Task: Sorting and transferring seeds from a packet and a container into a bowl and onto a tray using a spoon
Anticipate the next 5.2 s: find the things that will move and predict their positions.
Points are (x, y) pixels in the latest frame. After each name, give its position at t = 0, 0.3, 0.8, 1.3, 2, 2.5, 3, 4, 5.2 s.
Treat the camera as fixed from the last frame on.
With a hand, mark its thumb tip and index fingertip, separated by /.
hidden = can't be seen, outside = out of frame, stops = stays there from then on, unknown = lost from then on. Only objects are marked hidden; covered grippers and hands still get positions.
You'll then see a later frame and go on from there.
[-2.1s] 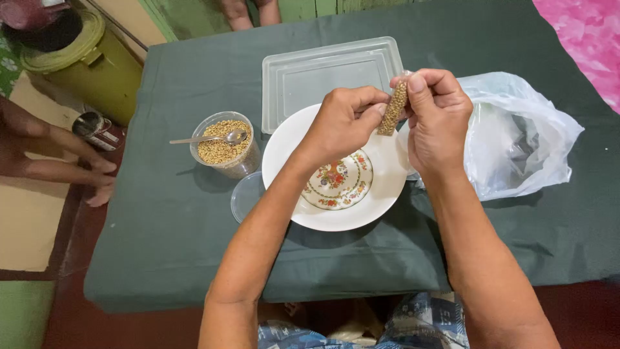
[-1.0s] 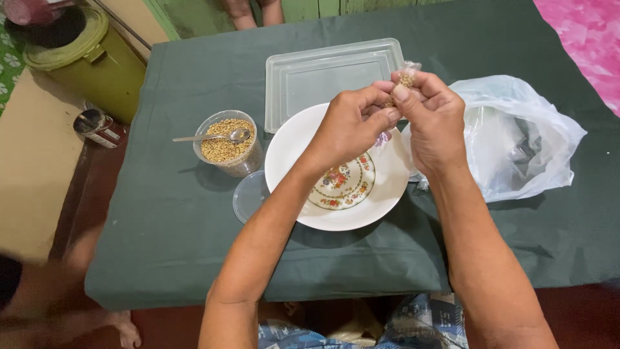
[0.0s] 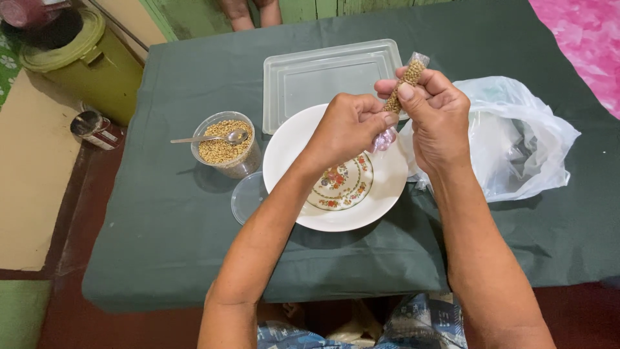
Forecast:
small clear packet filled with seeds: (406, 85) (408, 87) (408, 90) (406, 92) (401, 84) (361, 57) (289, 43) (276, 75) hidden
left hand: (391, 119)/(394, 117) (393, 126)/(395, 124) (389, 128)/(386, 140) (383, 129)/(377, 140) (390, 107)/(386, 125) (351, 81)/(353, 91) (288, 59)/(281, 70) (283, 89)/(264, 73) (281, 77)/(274, 78)
right hand: (401, 83)/(402, 68) (405, 82)/(408, 67) (406, 84)/(409, 70) (403, 86)/(408, 72) (398, 88)/(400, 72) (355, 63)/(355, 64) (286, 41)/(291, 43) (281, 79)/(281, 73) (285, 69)/(279, 70)

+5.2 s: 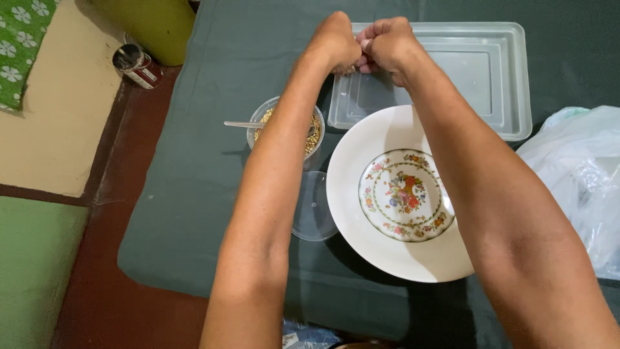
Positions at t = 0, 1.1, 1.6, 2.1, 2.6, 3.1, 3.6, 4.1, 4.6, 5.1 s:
empty clear plastic sleeve: hidden hidden hidden hidden hidden hidden hidden (609, 233) outside outside
left hand: (358, 53)/(349, 53) (407, 69)/(406, 68) (463, 120)/(464, 90) (536, 187)/(538, 170) (579, 229)/(598, 217) (536, 229)/(554, 225) (539, 227)/(546, 226) (567, 226)/(568, 224) (616, 246)/outside (615, 241)/outside
right hand: (364, 43)/(357, 44) (416, 69)/(408, 81) (478, 118)/(463, 125) (533, 177)/(518, 162) (619, 233)/(609, 214) (592, 252)/(603, 238) (590, 225)/(599, 229) outside outside outside

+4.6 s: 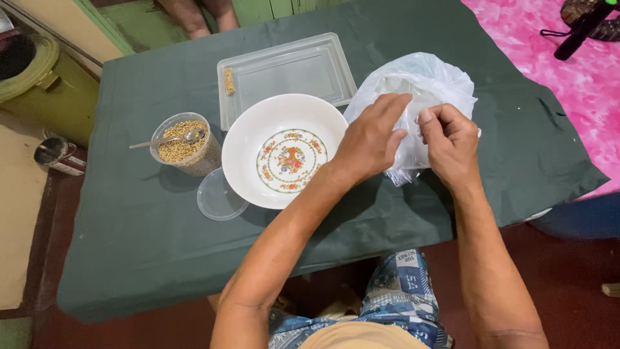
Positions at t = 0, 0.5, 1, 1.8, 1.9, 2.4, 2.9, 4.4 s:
empty clear plastic sleeve: (417, 134) (399, 121) (388, 101) (308, 99) (292, 96) (279, 113) (290, 117) (300, 120)
left hand: (401, 133)/(413, 98) (398, 130)/(405, 83) (382, 116)/(384, 72) (292, 95)/(299, 88) (284, 98)/(293, 94) (276, 106)/(281, 110) (283, 115)/(286, 115) (295, 128)/(301, 130)
right hand: (427, 110)/(419, 123) (408, 109)/(406, 123) (391, 84)/(388, 101) (306, 77)/(310, 100) (304, 78)/(303, 101) (292, 130)/(293, 86) (304, 122)/(292, 98) (317, 85)/(316, 89)

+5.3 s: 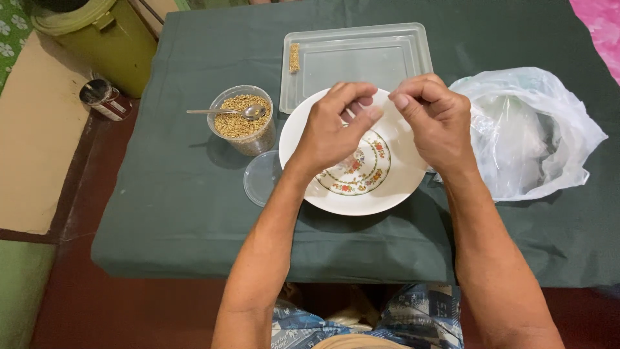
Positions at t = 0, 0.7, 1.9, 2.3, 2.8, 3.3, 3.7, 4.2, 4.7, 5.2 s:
empty clear plastic sleeve: (372, 118) (366, 125) (372, 123) (375, 122) (375, 129) (376, 139) (378, 135) (394, 125) (387, 114) (394, 118)
left hand: (382, 111)/(376, 89) (376, 103)/(379, 100) (384, 119)/(390, 119) (380, 117)/(390, 126) (382, 118)/(392, 133) (383, 132)/(395, 146) (387, 129)/(398, 147) (390, 136)/(394, 140) (376, 102)/(380, 92) (390, 129)/(389, 97)
right hand: (394, 93)/(393, 100) (384, 103)/(385, 106) (385, 104)/(388, 106) (383, 115)/(375, 83) (396, 119)/(375, 99) (394, 124)/(380, 107) (394, 113)/(382, 105) (417, 82)/(402, 82) (403, 92)/(388, 87) (378, 132)/(388, 70)

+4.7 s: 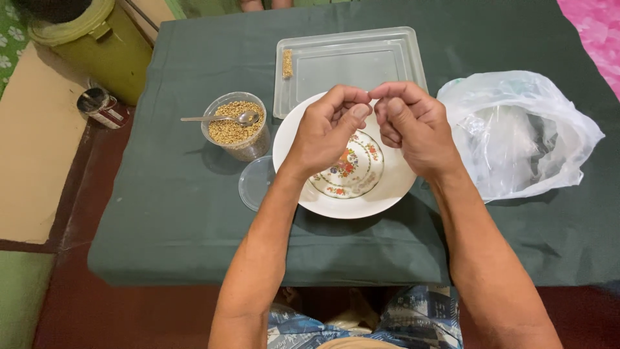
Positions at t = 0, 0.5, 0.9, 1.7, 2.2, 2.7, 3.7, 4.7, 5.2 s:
empty clear plastic sleeve: (376, 118) (382, 122) (378, 128) (389, 134) (391, 130) (392, 130) (389, 131) (385, 122) (352, 106)
left hand: (365, 106)/(369, 97) (377, 133)/(375, 102) (386, 126)/(388, 110) (367, 118)/(362, 87) (372, 117)/(369, 97) (379, 119)/(376, 98) (373, 113)/(374, 97) (360, 105)/(371, 98) (343, 82)/(354, 77)
right hand: (390, 96)/(376, 91) (367, 136)/(376, 75) (390, 114)/(365, 85) (387, 103)/(368, 110) (396, 96)/(378, 107) (391, 98)/(385, 109) (387, 104)/(378, 116) (406, 92)/(372, 117) (366, 95)/(356, 118)

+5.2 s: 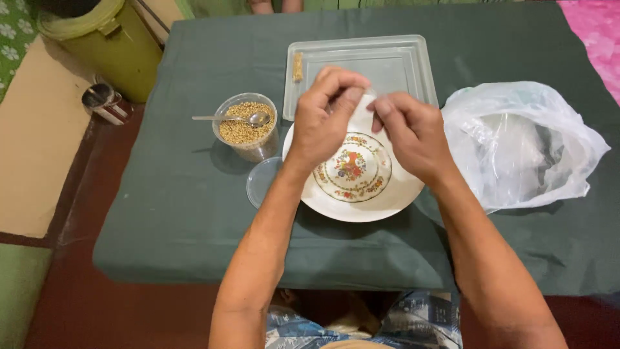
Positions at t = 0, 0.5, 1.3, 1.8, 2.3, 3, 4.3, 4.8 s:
empty clear plastic sleeve: (366, 110) (379, 103) (364, 114) (363, 117) (361, 122) (362, 118) (365, 115) (369, 112)
left hand: (359, 86)/(370, 82) (382, 117)/(370, 76) (362, 96)/(367, 92) (356, 99)/(363, 95) (360, 103)/(363, 100) (366, 96)/(362, 98) (369, 95)/(367, 84) (369, 94)/(367, 88)
right hand: (379, 99)/(368, 121) (389, 84)/(386, 77) (368, 111)/(373, 124) (365, 115)/(365, 114) (358, 121)/(361, 111) (365, 107)/(355, 94) (374, 106)/(367, 104) (380, 101)/(366, 105)

